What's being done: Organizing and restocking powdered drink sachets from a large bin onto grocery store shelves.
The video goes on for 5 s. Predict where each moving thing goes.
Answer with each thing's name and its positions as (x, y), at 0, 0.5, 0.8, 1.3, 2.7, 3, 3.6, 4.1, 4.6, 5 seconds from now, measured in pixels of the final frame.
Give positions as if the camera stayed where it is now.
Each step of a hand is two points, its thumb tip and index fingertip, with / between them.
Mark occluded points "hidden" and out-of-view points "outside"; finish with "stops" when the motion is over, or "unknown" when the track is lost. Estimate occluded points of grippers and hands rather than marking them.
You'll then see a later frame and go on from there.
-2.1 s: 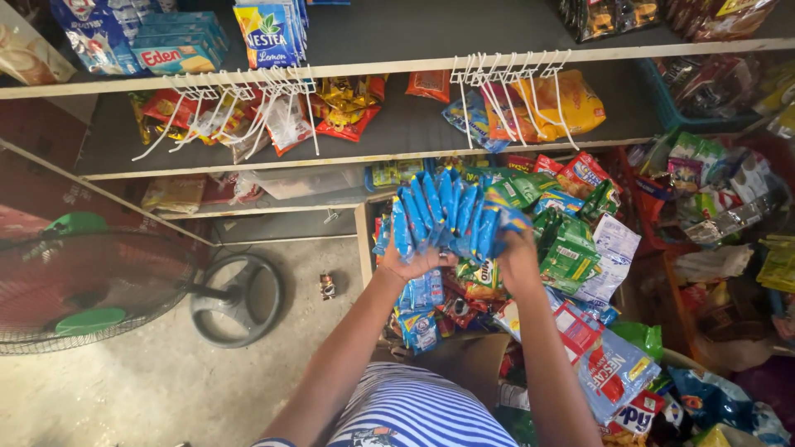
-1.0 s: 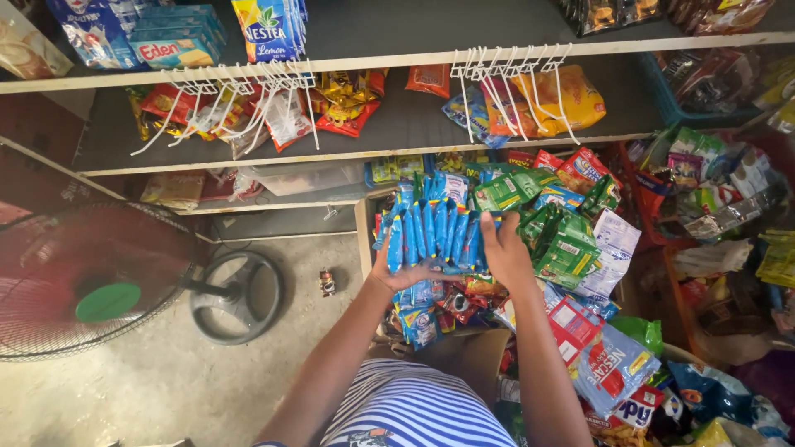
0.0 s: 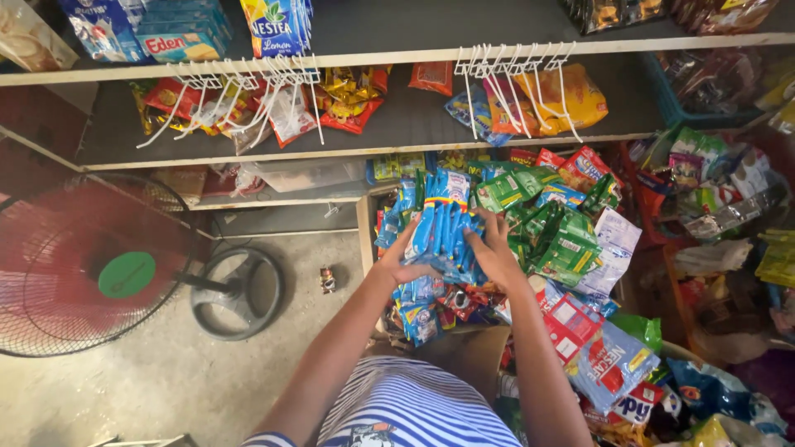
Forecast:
stack of blue powdered milk sachets: (445, 233) (418, 225) (396, 213) (366, 128) outside outside outside outside outside outside
left hand: (415, 219)/(440, 222) (391, 229)/(411, 212) (362, 221)/(384, 202) (335, 117)/(371, 108) outside outside outside outside outside outside
right hand: (467, 233)/(477, 208) (446, 226)/(467, 199) (423, 213)/(441, 189) (361, 154)/(410, 75) outside outside outside outside outside outside

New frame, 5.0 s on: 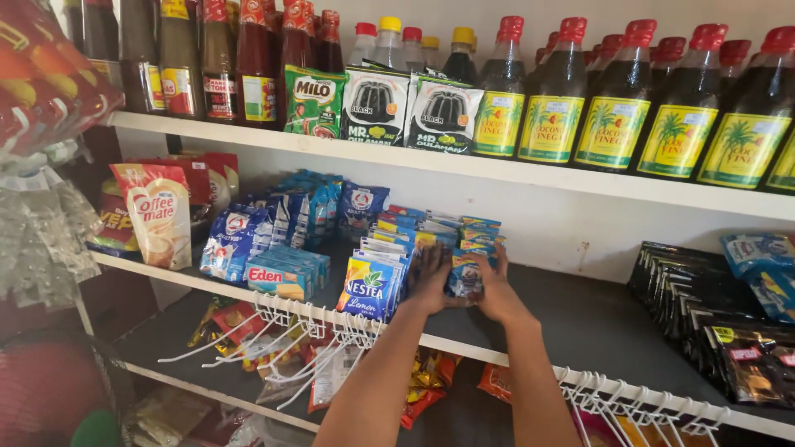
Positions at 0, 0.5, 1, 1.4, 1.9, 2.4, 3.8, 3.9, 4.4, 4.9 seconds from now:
stack of blue powdered milk sachets: (473, 261) (471, 261) (474, 256) (477, 261) (476, 258) (482, 262) hidden hidden hidden (449, 279)
left hand: (469, 306)/(448, 247) (463, 297)/(445, 244) (466, 290)/(444, 241) (475, 297)/(449, 244) (473, 307)/(477, 258) (473, 283)/(482, 246) outside outside outside outside
right hand: (472, 300)/(465, 257) (479, 295)/(505, 251) (478, 290)/(505, 268) (475, 292)/(508, 265) (480, 311)/(500, 275) (484, 316)/(483, 302) outside outside outside outside

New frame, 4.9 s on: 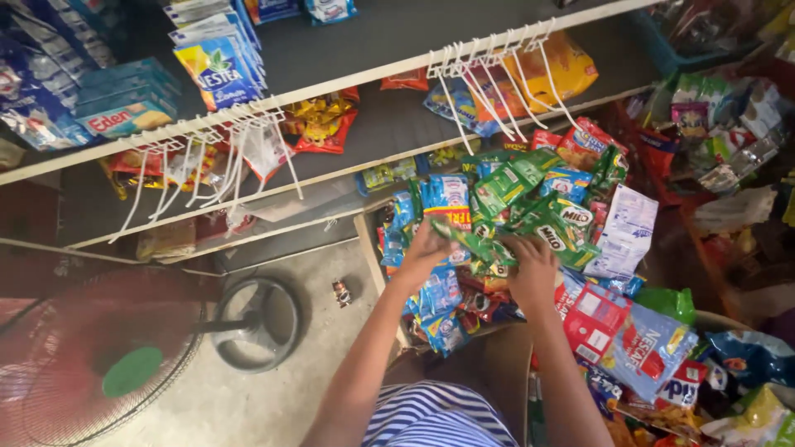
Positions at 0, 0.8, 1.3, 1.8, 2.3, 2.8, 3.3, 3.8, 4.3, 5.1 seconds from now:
strip of green Milo sachets: (484, 246) (496, 239) (509, 250) (484, 221) (485, 227) (484, 241) (476, 243) (462, 244) (439, 231) (473, 255)
left hand: (456, 249)/(450, 224) (473, 281)/(463, 254) (488, 281)/(491, 252) (479, 213)/(471, 189) (467, 211)/(446, 197) (471, 233)/(465, 213) (468, 232)/(455, 216) (448, 231)/(446, 217) (411, 213)/(394, 215) (453, 242)/(449, 235)
right hand: (509, 266)/(501, 237) (513, 211)/(507, 192) (519, 240)/(516, 210) (490, 264)/(487, 245) (524, 234)/(509, 214) (497, 218)/(481, 205) (484, 219)/(474, 208) (484, 237)/(471, 222) (469, 258)/(474, 243) (496, 224)/(487, 212)

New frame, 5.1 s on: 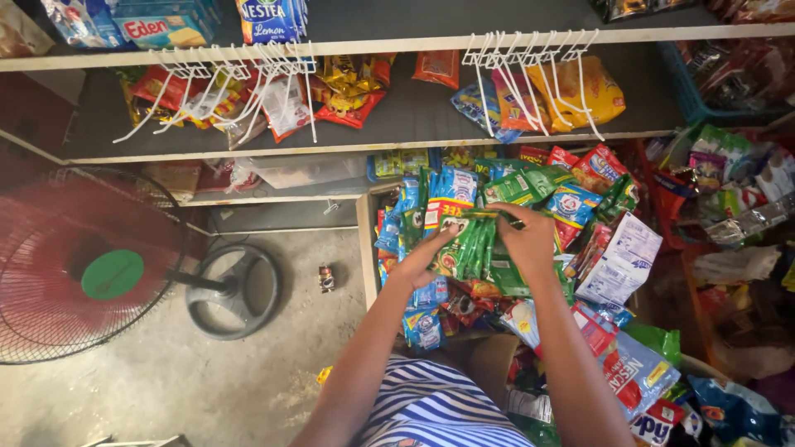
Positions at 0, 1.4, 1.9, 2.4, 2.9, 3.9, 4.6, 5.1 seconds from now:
strip of green Milo sachets: (470, 246) (450, 196) (470, 231) (424, 215) (443, 218) (444, 221) (428, 213) (464, 242)
left hand: (453, 229)/(449, 226) (419, 182)/(434, 177) (442, 215)/(458, 217) (395, 213)/(423, 203) (410, 210)/(429, 202) (414, 209)/(431, 204) (396, 206)/(420, 203) (434, 226)/(451, 227)
right hand: (498, 217)/(492, 203) (498, 246)/(498, 229) (509, 213)/(497, 200) (518, 223)/(509, 215) (460, 248)/(472, 231) (464, 254)/(477, 229) (500, 250)/(499, 239) (503, 216)/(500, 201)

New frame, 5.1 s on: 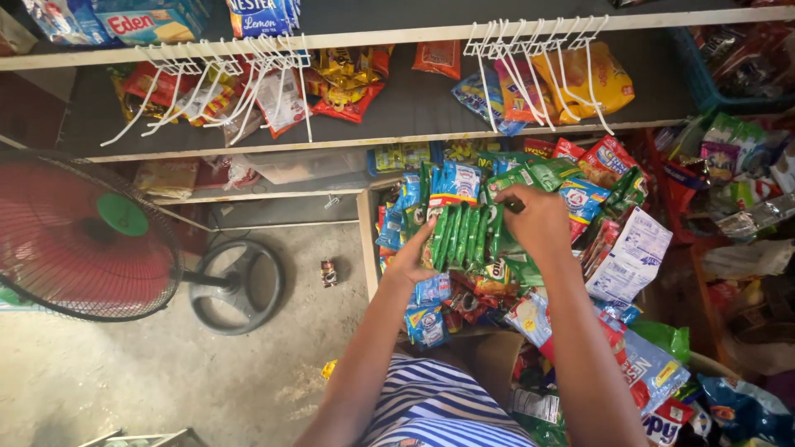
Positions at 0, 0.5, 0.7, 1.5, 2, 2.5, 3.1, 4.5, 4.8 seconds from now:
strip of green Milo sachets: (463, 236) (448, 219) (456, 208) (463, 217) (465, 222) (449, 213) (440, 213) (442, 217) (448, 219)
left hand: (432, 220)/(450, 220) (420, 210)/(438, 204) (423, 207)/(446, 203) (433, 213)/(451, 208) (434, 213)/(451, 213) (414, 207)/(436, 201) (415, 203)/(440, 196) (403, 208)/(427, 203) (409, 211)/(436, 206)
right hand: (502, 209)/(499, 194) (496, 225)/(498, 208) (488, 232)/(496, 214) (501, 240)/(493, 199) (503, 239)/(490, 203) (522, 241)/(524, 231) (502, 207)/(499, 193) (480, 195)/(483, 175) (484, 193)/(482, 174)

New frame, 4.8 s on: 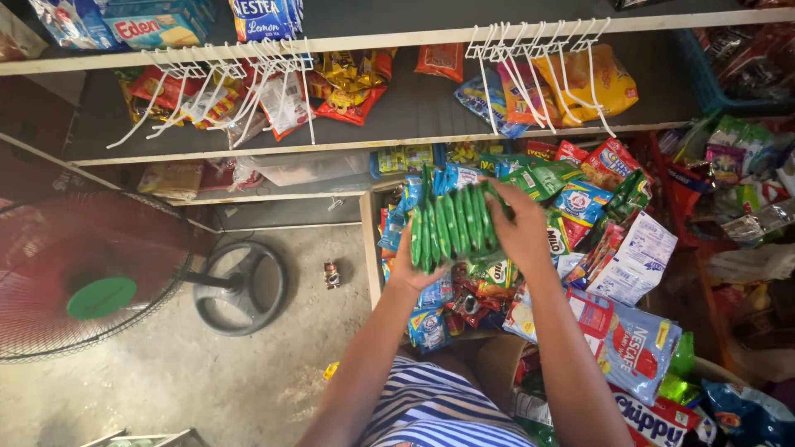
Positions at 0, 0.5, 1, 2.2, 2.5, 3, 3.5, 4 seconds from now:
strip of green Milo sachets: (452, 225) (449, 216) (430, 209) (459, 224) (454, 237) (446, 235) (437, 230) (406, 123)
left hand: (413, 216)/(440, 211) (413, 209)/(441, 203) (389, 218)/(415, 207) (417, 217)/(441, 212) (430, 224)/(448, 225) (432, 224)/(434, 210) (431, 225)/(404, 204) (418, 164)/(362, 85)
right hand: (488, 200)/(487, 181) (482, 204)/(485, 183) (480, 267)/(487, 232) (506, 201)/(501, 201) (487, 206)/(501, 202) (467, 218)/(488, 190) (438, 230)/(465, 190) (406, 136)/(432, 95)

